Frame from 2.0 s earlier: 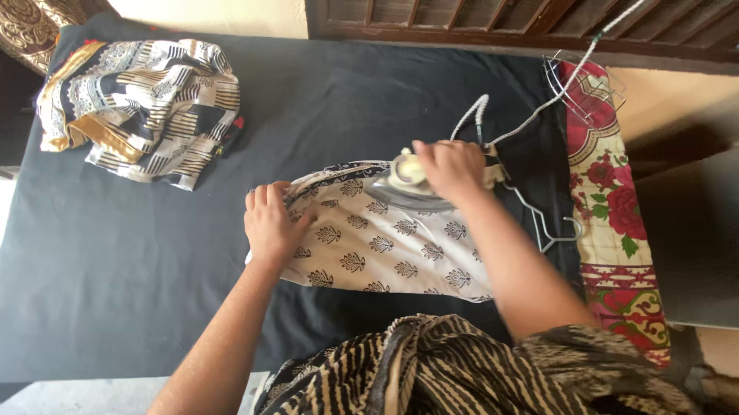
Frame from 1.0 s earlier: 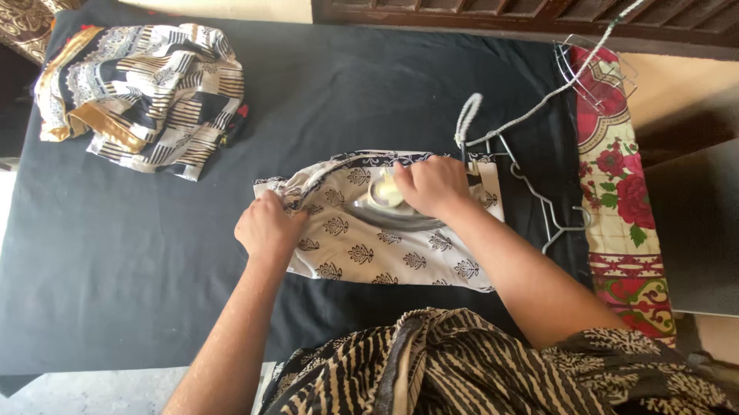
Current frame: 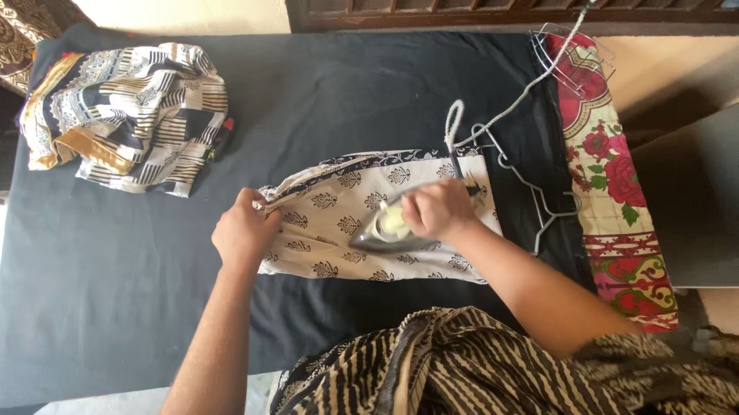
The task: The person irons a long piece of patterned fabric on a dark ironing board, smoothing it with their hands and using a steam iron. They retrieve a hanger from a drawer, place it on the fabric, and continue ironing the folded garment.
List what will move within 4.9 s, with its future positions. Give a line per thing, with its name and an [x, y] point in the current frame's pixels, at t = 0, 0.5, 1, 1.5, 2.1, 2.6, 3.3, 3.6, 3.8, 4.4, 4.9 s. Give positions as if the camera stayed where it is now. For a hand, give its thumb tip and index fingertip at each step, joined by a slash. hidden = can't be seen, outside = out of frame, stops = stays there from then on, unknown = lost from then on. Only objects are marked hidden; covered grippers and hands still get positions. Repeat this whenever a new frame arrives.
cream and steel clothes iron: [411, 224] [387, 205] [368, 207] [381, 246] [414, 171] [408, 230] [388, 208] [407, 215] [405, 196] [370, 244] [387, 239]
white garment with black leaf print: [360, 217] [376, 232] [384, 235] [374, 207] [362, 228] [362, 209] [353, 236] [352, 214] [354, 221] [367, 196] [357, 205]
left hand: [277, 214]/[261, 202] [287, 212]/[267, 218] [281, 214]/[262, 214] [292, 217]/[261, 214] [284, 221]/[267, 216] [281, 219]/[260, 217] [291, 252]/[274, 236] [284, 250]/[270, 239] [279, 235]/[259, 241] [266, 221]/[247, 229] [254, 233]/[239, 215]
right hand: [405, 196]/[405, 204] [371, 167]/[390, 196] [349, 175]/[369, 198] [367, 219]/[383, 238] [412, 122]/[425, 150] [401, 204]/[404, 211] [377, 172]/[400, 197] [401, 180]/[413, 197] [403, 154]/[416, 183] [356, 214]/[373, 231] [380, 210]/[378, 217]

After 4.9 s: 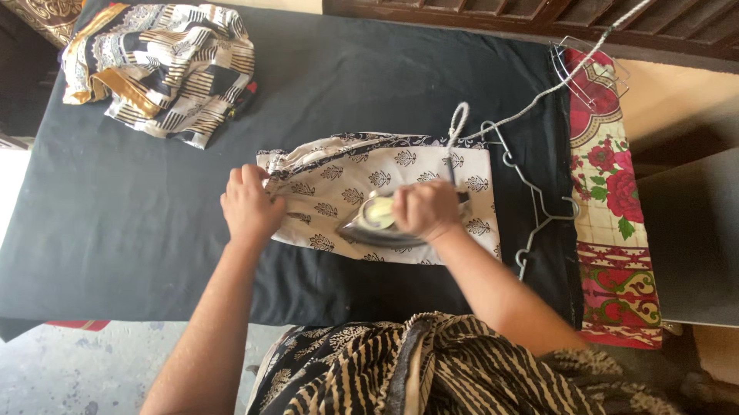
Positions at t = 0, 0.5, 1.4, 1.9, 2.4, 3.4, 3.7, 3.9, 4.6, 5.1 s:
cream and steel clothes iron: [400, 219] [418, 154] [432, 84] [419, 70] [440, 66] stops
white garment with black leaf print: [375, 187] [378, 210] [387, 195] [389, 201] [389, 200] [395, 198] [399, 192] [415, 162] [411, 177] [405, 184]
grey wire hanger: [536, 201] [536, 201] [536, 201] hidden hidden [508, 156] [534, 207] [555, 186] [571, 178] [554, 191]
left hand: [275, 197]/[265, 177] [295, 201]/[306, 175] [328, 149]/[320, 127] [329, 151]/[318, 130] [329, 150]/[317, 129] [320, 160]/[315, 146] [320, 159]/[315, 138] [321, 129]/[317, 106] [305, 169]/[312, 164] [311, 216]/[321, 201]
right hand: [398, 189]/[394, 198] [425, 110]/[430, 139] [435, 47]/[441, 68] [383, 42]/[413, 36] [384, 45]/[386, 37] [496, 170]/[533, 136] [533, 145]/[535, 145] [575, 111]/[575, 111] [553, 230]/[555, 226] [550, 243]/[534, 222]

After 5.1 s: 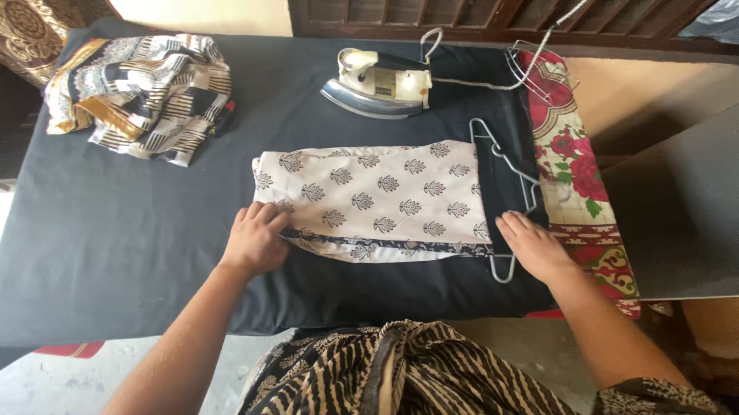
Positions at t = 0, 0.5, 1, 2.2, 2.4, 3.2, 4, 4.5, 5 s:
cream and steel clothes iron: [379, 85] [379, 85] [379, 85] [380, 85] [385, 86] [390, 176] [301, 165] [359, 220] [308, 244]
left hand: [280, 240]/[288, 225] [364, 210]/[359, 174] [315, 180]/[288, 148] [334, 96]/[313, 66] [331, 101]/[308, 71] [298, 156]/[282, 154] [249, 154]/[237, 152] [262, 208]/[254, 229] [206, 225]/[217, 246]
right hand: [516, 238]/[498, 219] [423, 205]/[438, 171] [406, 211]/[438, 185] [358, 61]/[368, 62] [368, 57]/[381, 66] [382, 152]/[402, 180] [286, 147]/[310, 159] [346, 226]/[366, 209] [296, 256]/[320, 231]

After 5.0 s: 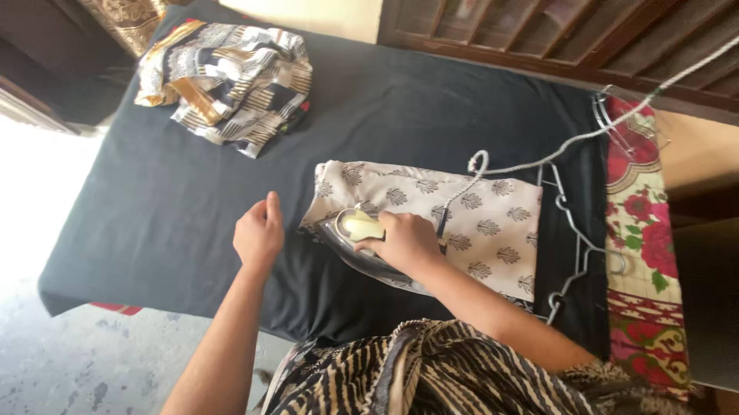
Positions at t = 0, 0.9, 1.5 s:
cream and steel clothes iron: [375, 246] [379, 238] [361, 194]
white garment with black leaf print: [430, 221] [422, 224] [417, 235]
left hand: [270, 195]/[273, 216] [299, 213]/[290, 221] [303, 221]/[294, 229]
right hand: [352, 250]/[378, 230] [363, 249]/[384, 221] [344, 189]/[376, 176]

